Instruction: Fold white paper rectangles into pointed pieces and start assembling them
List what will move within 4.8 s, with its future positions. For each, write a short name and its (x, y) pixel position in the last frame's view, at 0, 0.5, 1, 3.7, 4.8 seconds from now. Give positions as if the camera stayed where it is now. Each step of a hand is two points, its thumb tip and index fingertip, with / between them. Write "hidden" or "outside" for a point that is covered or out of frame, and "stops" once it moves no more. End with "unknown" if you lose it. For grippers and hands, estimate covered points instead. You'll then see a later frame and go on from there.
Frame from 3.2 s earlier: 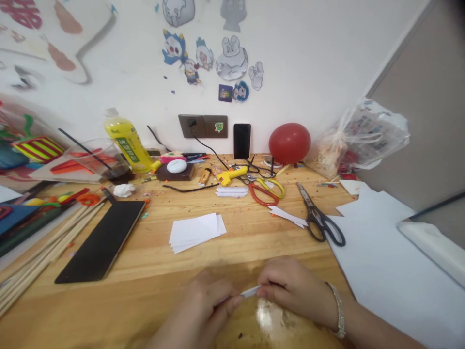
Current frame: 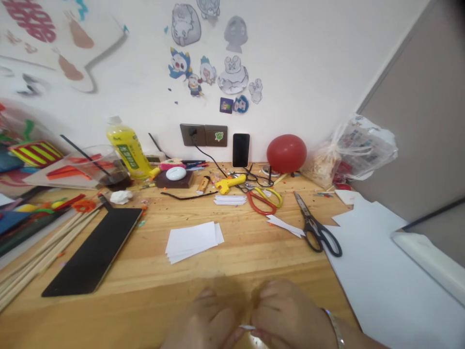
narrow folded white paper strip: (247, 328) (248, 312) (251, 263) (279, 232) (279, 232)
white paper rectangle: (192, 238) (192, 238) (192, 238) (232, 307) (238, 304)
left hand: (239, 320)/(236, 343) (231, 307)/(231, 324) (218, 296)/(220, 264) unknown
right hand: (249, 328)/(260, 340) (258, 317)/(265, 321) (276, 267)/(267, 271) (251, 304)/(241, 299) (259, 305)/(246, 297)

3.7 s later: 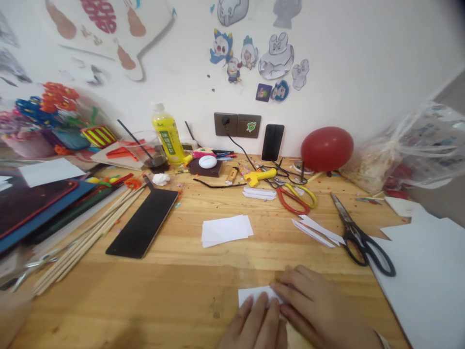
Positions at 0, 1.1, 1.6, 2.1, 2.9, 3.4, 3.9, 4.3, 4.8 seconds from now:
right hand: (282, 301)/(271, 293) (288, 303)/(275, 292) (287, 304)/(275, 293) (286, 302)/(279, 292) (293, 280)/(291, 289) (279, 298)/(284, 288) (281, 296)/(284, 289) (294, 287)/(292, 283) (280, 299)/(279, 276)

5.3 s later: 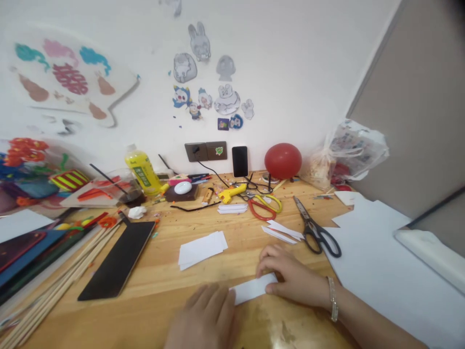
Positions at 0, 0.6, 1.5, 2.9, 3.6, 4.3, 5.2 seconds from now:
white paper rectangle: (251, 289) (258, 280) (249, 286) stops
right hand: (270, 290)/(259, 280) (272, 272)/(265, 276) (261, 298)/(269, 306) (261, 300)/(262, 303) (255, 303)/(260, 304) (256, 315)/(258, 292) (253, 324)/(253, 284)

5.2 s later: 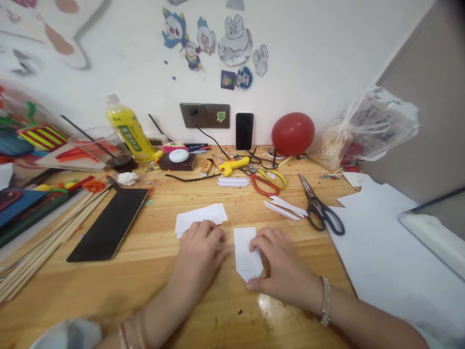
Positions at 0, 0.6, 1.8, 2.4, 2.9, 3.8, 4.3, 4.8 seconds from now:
white paper rectangle: (248, 255) (241, 242) (242, 250) (241, 248) (242, 248) stops
left hand: (230, 247)/(226, 245) (244, 276)/(244, 267) (239, 270)/(244, 266) (237, 270)/(238, 271) (238, 266)/(240, 271) (239, 257)/(241, 265) stops
right hand: (249, 289)/(251, 255) (266, 252)/(252, 246) (256, 267)/(248, 269) (254, 258)/(252, 266) (255, 265)/(256, 267) (248, 259)/(252, 260) (252, 255)/(252, 259) (252, 254)/(250, 256)

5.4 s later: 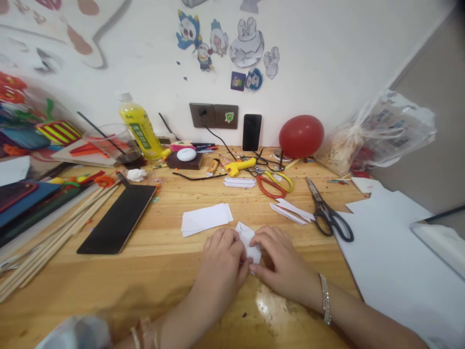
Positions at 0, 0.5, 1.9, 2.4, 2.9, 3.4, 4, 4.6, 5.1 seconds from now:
white paper rectangle: (249, 246) (247, 246) (237, 246) (247, 257) (242, 260) (246, 259) (252, 249) (252, 247) (252, 245)
left hand: (244, 257)/(244, 261) (238, 252)/(234, 250) (225, 238)/(239, 231) (235, 252)/(245, 250) (229, 251)/(250, 240) (228, 250)/(246, 235) (236, 253)/(242, 239) (240, 253)/(244, 255) (239, 251)/(238, 261)
right hand: (251, 262)/(251, 250) (254, 268)/(250, 250) (254, 266)/(249, 267) (261, 250)/(260, 256) (254, 268)/(259, 266) (260, 256)/(257, 262) (267, 241)/(262, 244) (264, 259)/(268, 255) (268, 253)/(270, 258)

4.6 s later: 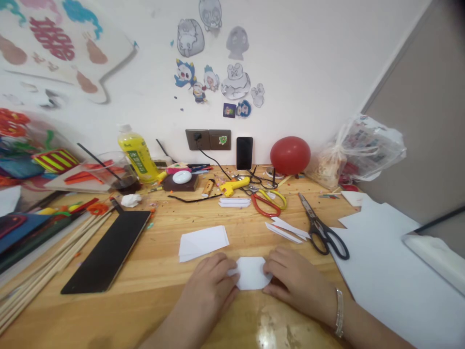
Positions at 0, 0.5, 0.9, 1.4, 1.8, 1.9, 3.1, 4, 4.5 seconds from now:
white paper rectangle: (251, 272) (250, 270) (249, 269) (249, 268) (248, 267) (248, 267) (240, 274) (266, 302) (248, 279)
left hand: (238, 280)/(242, 283) (237, 279)/(236, 291) (232, 274)/(234, 282) (232, 270)/(231, 279) (231, 272)/(230, 273) (231, 272)/(230, 273) (244, 304)/(253, 294) (256, 318)/(253, 308) (234, 288)/(244, 283)
right hand: (264, 285)/(268, 281) (267, 278)/(270, 285) (270, 272)/(270, 280) (269, 270)/(271, 279) (259, 275)/(250, 276) (256, 277)/(246, 280) (275, 281)/(254, 278) (268, 279)/(263, 283) (263, 277)/(262, 283)

